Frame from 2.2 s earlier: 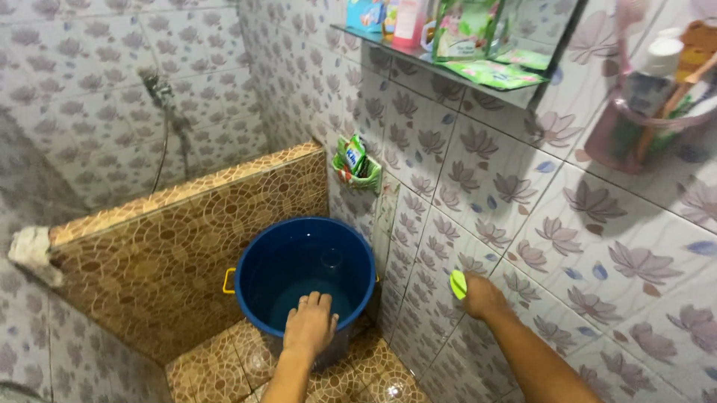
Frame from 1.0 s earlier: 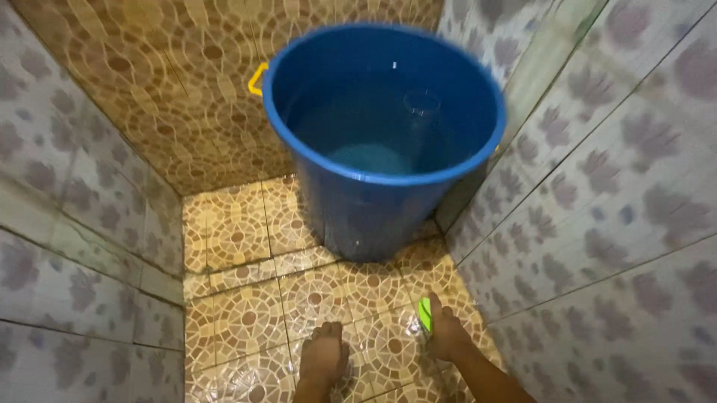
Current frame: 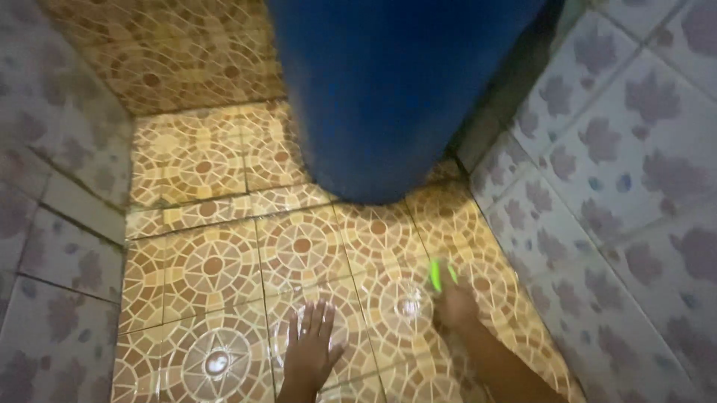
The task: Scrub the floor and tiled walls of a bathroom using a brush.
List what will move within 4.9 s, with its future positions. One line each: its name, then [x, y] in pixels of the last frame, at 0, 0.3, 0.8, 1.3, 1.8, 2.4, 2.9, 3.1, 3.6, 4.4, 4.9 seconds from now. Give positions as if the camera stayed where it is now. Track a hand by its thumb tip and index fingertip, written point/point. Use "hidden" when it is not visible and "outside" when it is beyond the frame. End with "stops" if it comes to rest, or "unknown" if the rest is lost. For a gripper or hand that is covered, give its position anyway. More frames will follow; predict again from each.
green scrub brush: [441, 275] [459, 301] [379, 333] [441, 328] [377, 335] [426, 316] [377, 333] [442, 319] [439, 320] [484, 341] [363, 390]
left hand: [345, 345]/[328, 308] [339, 363]/[322, 324] [330, 380]/[321, 346] [330, 383]/[322, 349] [334, 383]/[324, 348] [332, 383]/[323, 345] [325, 382]/[315, 343] [319, 378]/[304, 340] [315, 378]/[297, 342] [324, 400]/[312, 357] outside/[335, 372]
right hand: [435, 279]/[436, 269] [454, 310]/[467, 281] [374, 357]/[376, 312] [438, 350]/[445, 306] [382, 362]/[375, 317] [420, 337]/[431, 297] [379, 362]/[375, 315] [438, 349]/[437, 303] [438, 344]/[443, 303] [489, 359]/[493, 322] outside/[367, 367]

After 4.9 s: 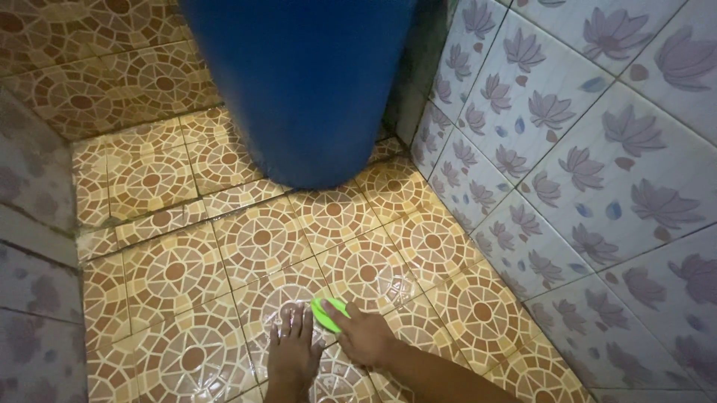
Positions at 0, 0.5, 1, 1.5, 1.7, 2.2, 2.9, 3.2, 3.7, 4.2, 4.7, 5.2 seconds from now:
green scrub brush: [327, 313] [454, 253] [367, 293] [450, 251] [445, 253] [453, 254] [402, 264] [444, 254] [367, 288] [426, 255] [420, 256] [346, 283]
left hand: [321, 341]/[305, 309] [312, 338]/[298, 304] [309, 338]/[306, 308] [313, 335]/[307, 306] [313, 334]/[307, 306] [314, 335]/[306, 305] [320, 332]/[302, 302] [319, 331]/[302, 300] [317, 332]/[301, 300] [311, 328]/[294, 295] [312, 327]/[292, 295] [318, 331]/[304, 300]
right hand: [339, 330]/[329, 295] [452, 277]/[461, 237] [377, 307]/[369, 278] [455, 261]/[455, 251] [445, 273]/[456, 236] [449, 275]/[458, 240] [404, 286]/[407, 249] [440, 272]/[452, 238] [372, 309]/[372, 273] [432, 263]/[434, 248] [422, 270]/[431, 239] [353, 295]/[348, 268]

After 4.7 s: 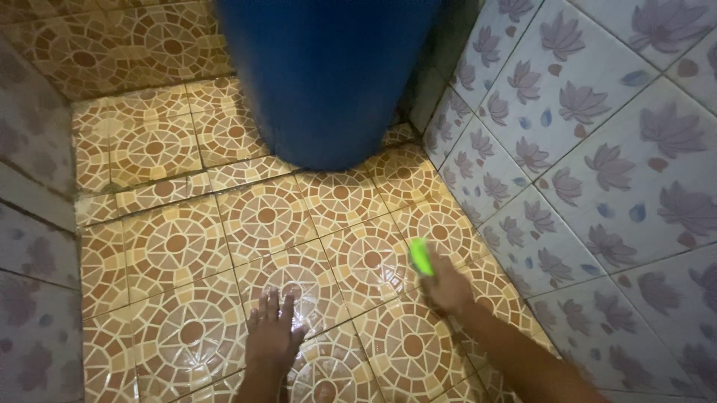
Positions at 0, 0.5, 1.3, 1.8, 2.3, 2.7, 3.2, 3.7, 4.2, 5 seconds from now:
green scrub brush: [420, 257] [346, 281] [399, 251] [366, 263] [459, 240] [361, 274] [403, 256] [412, 265] [384, 276] [393, 287]
left hand: [308, 324]/[289, 291] [314, 328]/[300, 296] [316, 325]/[304, 293] [311, 323]/[298, 293] [299, 321]/[284, 292] [299, 324]/[286, 295] [301, 327]/[291, 298] [315, 323]/[304, 294] [337, 335]/[327, 299] [379, 317]/[372, 290]
right hand: [421, 271]/[432, 241] [353, 294]/[349, 266] [404, 268]/[405, 237] [374, 281]/[371, 250] [456, 257]/[469, 229] [362, 291]/[366, 261] [407, 268]/[407, 249] [409, 278]/[424, 251] [388, 293]/[392, 261] [393, 309]/[398, 272]

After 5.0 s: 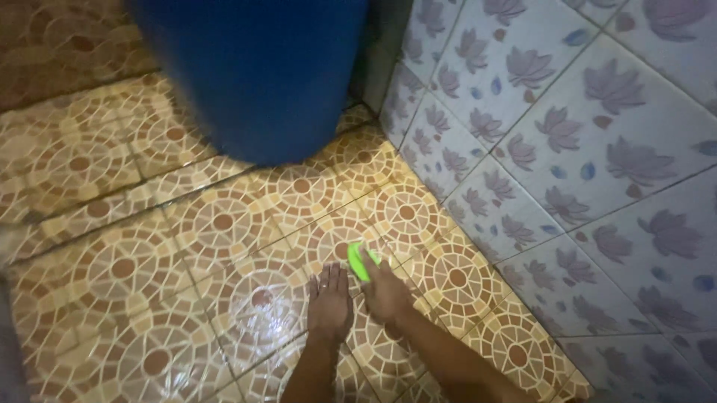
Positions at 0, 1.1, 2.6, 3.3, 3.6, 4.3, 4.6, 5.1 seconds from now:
green scrub brush: [361, 261] [348, 274] [423, 267] [398, 275] [381, 278] [434, 268] [336, 291] [461, 264]
left hand: [350, 292]/[342, 267] [330, 306]/[321, 279] [342, 333]/[335, 296] [342, 332]/[333, 300] [336, 323]/[330, 300] [337, 340]/[328, 295] [335, 342]/[327, 293] [294, 336]/[274, 294]
right hand: [363, 283]/[365, 246] [351, 296]/[358, 256] [420, 289]/[430, 255] [403, 297]/[412, 259] [381, 300]/[384, 261] [431, 289]/[446, 258] [344, 315]/[347, 273] [451, 288]/[470, 246]

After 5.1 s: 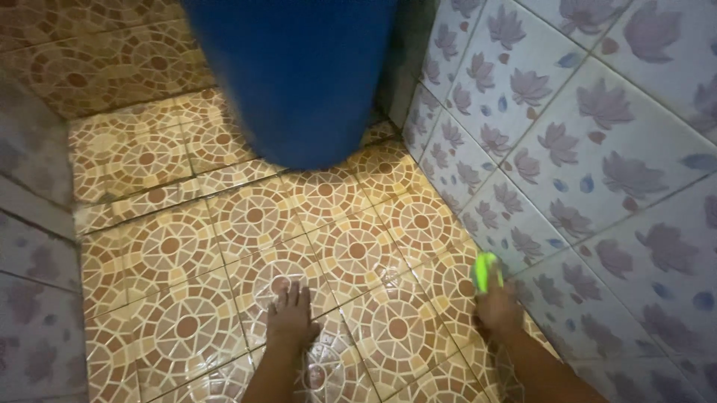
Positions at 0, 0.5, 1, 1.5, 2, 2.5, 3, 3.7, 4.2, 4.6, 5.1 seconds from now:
green scrub brush: [486, 273] [328, 281] [423, 250] [324, 264] [379, 257] [344, 262] [325, 267] [328, 272] [377, 230] [276, 262] [319, 227]
left hand: [320, 327]/[305, 286] [293, 299]/[282, 274] [269, 297]/[261, 273] [271, 289]/[263, 265] [270, 288]/[267, 266] [279, 273]/[274, 252] [269, 266]/[270, 241] [284, 264]/[278, 238] [276, 266]/[269, 238] [257, 278]/[252, 250] [237, 267]/[231, 249]
right hand: [475, 296]/[497, 257] [332, 309]/[335, 268] [417, 275]/[432, 239] [325, 288]/[333, 248] [378, 276]/[388, 244] [345, 283]/[354, 245] [338, 268]/[340, 251] [351, 264]/[353, 253] [377, 255]/[377, 216] [288, 287]/[282, 246] [322, 250]/[329, 209]

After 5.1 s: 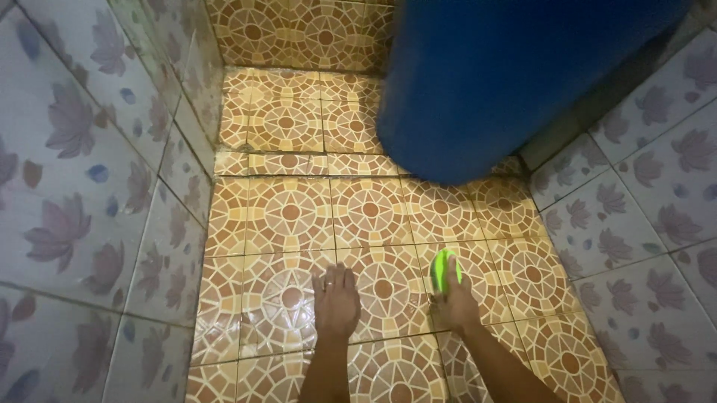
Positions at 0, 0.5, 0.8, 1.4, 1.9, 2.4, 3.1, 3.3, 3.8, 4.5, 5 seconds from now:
green scrub brush: [445, 272] [382, 248] [453, 264] [322, 266] [343, 248] [376, 258] [319, 254] [320, 272] [237, 256] [216, 148] [195, 224]
left hand: [352, 289]/[346, 267] [343, 273]/[334, 252] [346, 272]/[336, 253] [292, 289]/[284, 269] [227, 343]/[221, 317] [227, 352]/[230, 327] [227, 357]/[223, 325] [219, 352]/[221, 332] [234, 307]/[226, 275] [220, 255]/[206, 237] [232, 296]/[212, 276]
right hand: [438, 296]/[456, 256] [383, 278]/[394, 237] [444, 283]/[462, 246] [326, 296]/[321, 253] [349, 284]/[346, 231] [374, 278]/[379, 240] [318, 283]/[313, 238] [320, 292]/[316, 255] [254, 276]/[225, 244] [216, 172]/[213, 131] [200, 248]/[187, 211]

